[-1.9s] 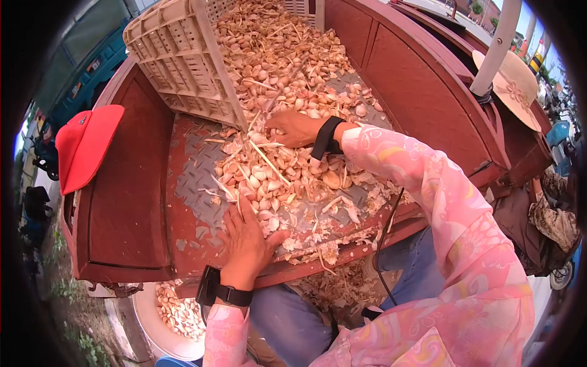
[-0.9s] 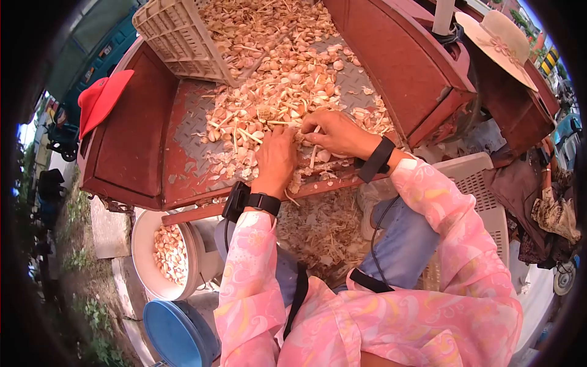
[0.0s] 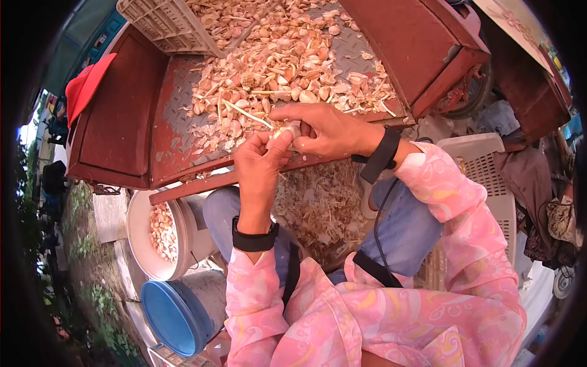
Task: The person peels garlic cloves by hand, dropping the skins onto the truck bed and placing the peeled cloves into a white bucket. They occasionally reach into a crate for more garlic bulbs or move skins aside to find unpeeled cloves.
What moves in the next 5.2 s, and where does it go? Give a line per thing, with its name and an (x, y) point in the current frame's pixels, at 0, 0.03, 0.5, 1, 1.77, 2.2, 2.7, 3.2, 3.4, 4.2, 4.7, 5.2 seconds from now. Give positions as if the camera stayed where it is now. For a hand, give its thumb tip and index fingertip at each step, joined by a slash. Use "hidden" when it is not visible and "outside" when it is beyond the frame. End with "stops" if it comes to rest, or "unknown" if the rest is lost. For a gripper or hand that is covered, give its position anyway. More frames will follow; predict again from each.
small garlic bulb: (285, 134) (286, 135) (275, 137) (281, 137) (286, 147) (266, 154) (277, 160) (283, 170) (288, 177) (288, 195) (241, 221) (189, 313)
tan garlic cloves: hidden hidden hidden hidden hidden hidden hidden hidden hidden hidden (281, 205) (162, 253)
left hand: (283, 130)/(284, 138) (284, 132)/(283, 140) (270, 137)/(275, 148) (276, 140)/(267, 124) (290, 156)/(277, 130) (277, 160)/(265, 144) (280, 170)/(270, 153) (286, 180)/(277, 163) (288, 187)/(281, 168) (290, 202)/(278, 187) (237, 231)/(232, 217) (188, 314)/(187, 311)
right hand: (294, 137)/(271, 110) (292, 138)/(269, 111) (288, 143)/(279, 126) (278, 121)/(271, 126) (281, 148)/(284, 150) (274, 145)/(281, 147) (276, 140)/(284, 159) (281, 156)/(288, 165) (281, 165)/(288, 174) (284, 184)/(289, 187) (271, 194)/(264, 204) (152, 246)/(159, 251)

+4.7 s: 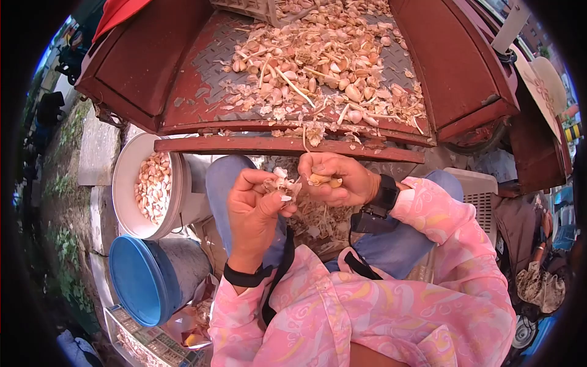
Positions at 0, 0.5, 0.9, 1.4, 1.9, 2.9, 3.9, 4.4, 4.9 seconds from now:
small garlic bulb: (283, 185) (167, 280) (185, 317) hidden hidden hidden hidden hidden hidden
tan garlic cloves: (324, 181) (163, 204) hidden hidden hidden hidden hidden hidden hidden
pinkish garlic clove: hidden hidden hidden hidden hidden (342, 132) (333, 143) (326, 151) (321, 149)
left hand: (278, 195)/(270, 180) (168, 281)/(165, 277) (190, 320)/(178, 316) (281, 156)/(283, 143) (341, 104)/(344, 96) (343, 139)/(339, 123) (424, 333)/(452, 317) (322, 168)/(332, 152) (316, 147)/(322, 144)
right hand: (317, 167)/(306, 175) (154, 194)/(158, 201) (197, 204)/(201, 200) (323, 187)/(338, 187) (364, 149)/(365, 149) (356, 152)/(356, 143) (336, 162)/(339, 156) (336, 147)/(333, 140) (333, 149)/(332, 140)

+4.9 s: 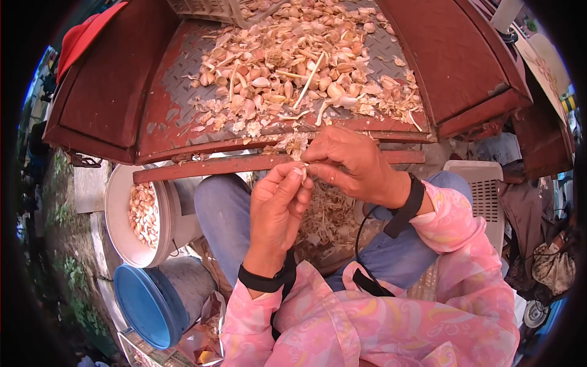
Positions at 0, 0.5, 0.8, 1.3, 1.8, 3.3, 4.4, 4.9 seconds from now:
long pale garlic stalk: (310, 80) (310, 80) (310, 80) (328, 103) hidden hidden hidden hidden
pinkish garlic clove: (300, 172) (301, 175) (280, 175) hidden hidden hidden hidden hidden
slim garlic clove: hidden hidden hidden hidden (274, 103) (324, 100) hidden hidden
left hand: (294, 170)/(302, 165) (296, 176)/(301, 170) (261, 178)/(274, 171) (167, 160)/(155, 143) (267, 111)/(264, 104) (299, 107)/(299, 107) (128, 282)/(126, 279) (236, 119)/(235, 112)
right hand: (314, 171)/(311, 160) (307, 169)/(307, 154) (318, 156)/(316, 147) (303, 158)/(296, 137) (316, 146)/(317, 132) (330, 106)/(321, 97) (285, 118)/(274, 107) (310, 113)/(302, 103)

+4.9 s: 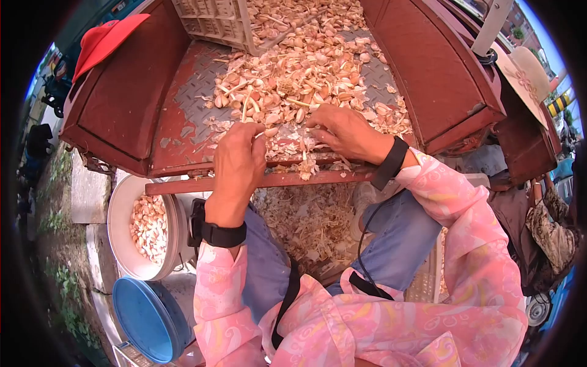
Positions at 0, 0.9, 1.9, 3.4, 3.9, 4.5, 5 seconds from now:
small pale garlic clove: (270, 132) hidden (148, 303) hidden hidden hidden hidden
left hand: (257, 139)/(256, 133) (269, 123)/(266, 116) (146, 310)/(144, 300) (232, 235)/(227, 228) (223, 232)/(221, 231) (213, 261)/(213, 261) (217, 265)/(216, 264)
right hand: (318, 137)/(311, 128) (306, 123)/(305, 116) (222, 217)/(221, 214) (340, 218)/(336, 214) (326, 207)/(322, 204) unknown

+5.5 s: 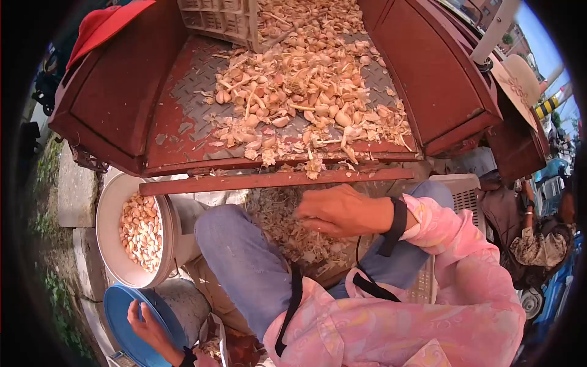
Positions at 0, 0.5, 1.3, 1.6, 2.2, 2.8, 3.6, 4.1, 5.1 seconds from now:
left hand: (143, 306)/(135, 301) (291, 135)/(289, 123) (309, 132)/(303, 122) (316, 129)/(309, 122) (458, 318)/(475, 316) (438, 359)/(448, 361) (226, 160)/(220, 147) (288, 138)/(283, 129) (289, 182)/(293, 169)
right hand: (313, 228)/(308, 219) (335, 160)/(332, 149) (345, 124)/(344, 116) (338, 129)/(335, 120) (294, 132)/(283, 120) (259, 150)/(256, 144) (273, 131)/(267, 128) (477, 290)/(467, 303) (304, 199)/(295, 191)

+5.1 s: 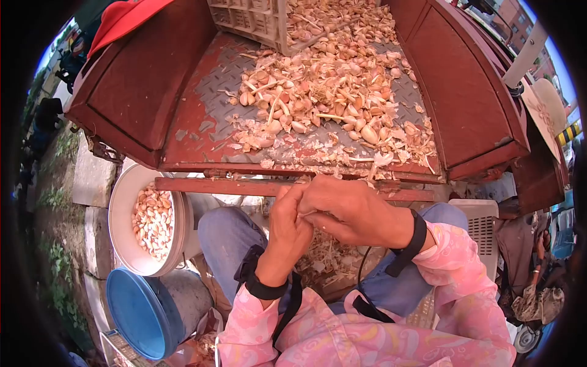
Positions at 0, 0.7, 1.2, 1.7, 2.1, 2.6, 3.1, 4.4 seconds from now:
garlic clove with loose skin: hidden hidden hidden (294, 175) (283, 212) hidden hidden hidden
white garlic clove: hidden hidden hidden hidden hidden (312, 140) (331, 130) (340, 136)
left hand: (305, 196)/(311, 183) (256, 201)/(267, 186) (197, 203)/(197, 197) (287, 177)/(293, 166) (264, 211)/(281, 197) outside outside outside
right hand: (318, 218)/(309, 209) (303, 136)/(301, 129) (326, 149)/(321, 139) (299, 185)/(293, 167) (272, 148)/(265, 135) (317, 137)/(309, 128) (344, 128)/(328, 120) (337, 133)/(328, 131)

